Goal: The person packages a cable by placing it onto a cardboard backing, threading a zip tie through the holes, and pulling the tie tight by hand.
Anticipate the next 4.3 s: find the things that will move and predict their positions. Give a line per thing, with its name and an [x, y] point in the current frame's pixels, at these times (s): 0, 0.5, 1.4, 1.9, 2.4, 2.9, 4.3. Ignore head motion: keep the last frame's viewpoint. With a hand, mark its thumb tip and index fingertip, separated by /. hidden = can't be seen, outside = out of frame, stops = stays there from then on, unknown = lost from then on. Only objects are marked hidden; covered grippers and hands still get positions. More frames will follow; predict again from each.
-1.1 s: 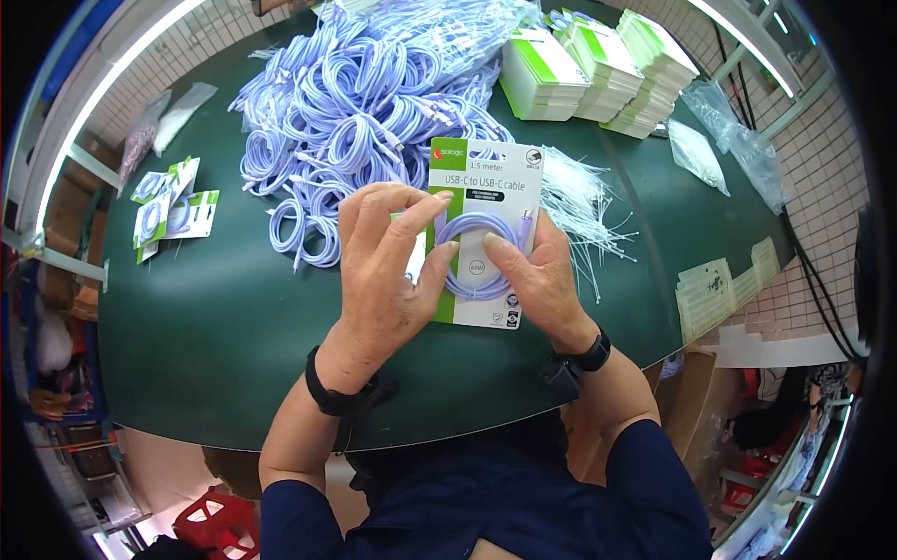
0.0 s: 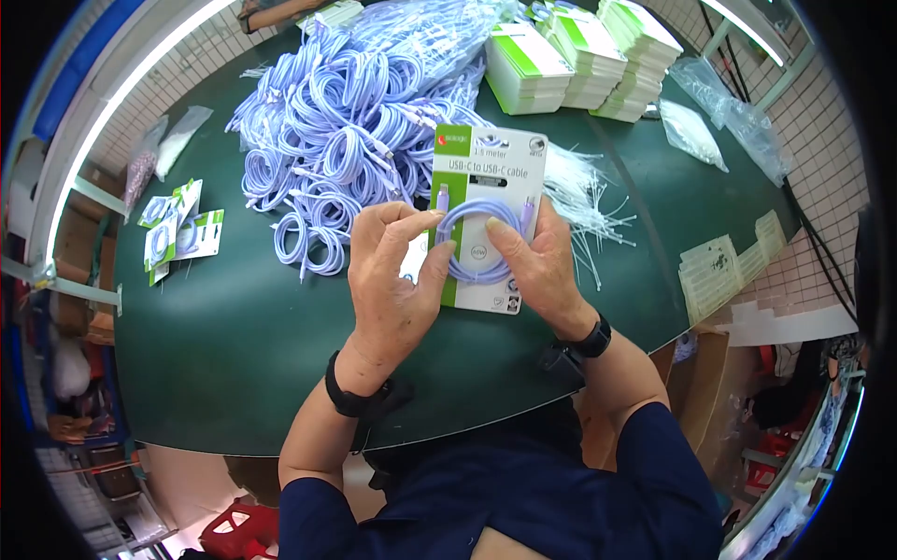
green and white cardboard backing card: [484, 217] [478, 229] [489, 220] [483, 220] [480, 222] [493, 235] [456, 219]
coiled lavender USB-C cable: [481, 242] [487, 253] [493, 237] [491, 243] [486, 243] [501, 252] [462, 245]
left hand: [447, 253]/[440, 219] [447, 304]/[479, 282] [509, 283]/[505, 264] [504, 281]/[507, 263] [501, 286]/[505, 267] [509, 299]/[517, 282] [413, 250]/[380, 210]
right hand: [490, 220]/[488, 190] [497, 224]/[478, 196] [501, 209]/[490, 191] [499, 210]/[485, 190] [480, 223]/[499, 189] [490, 221]/[500, 193] [481, 226]/[473, 204]

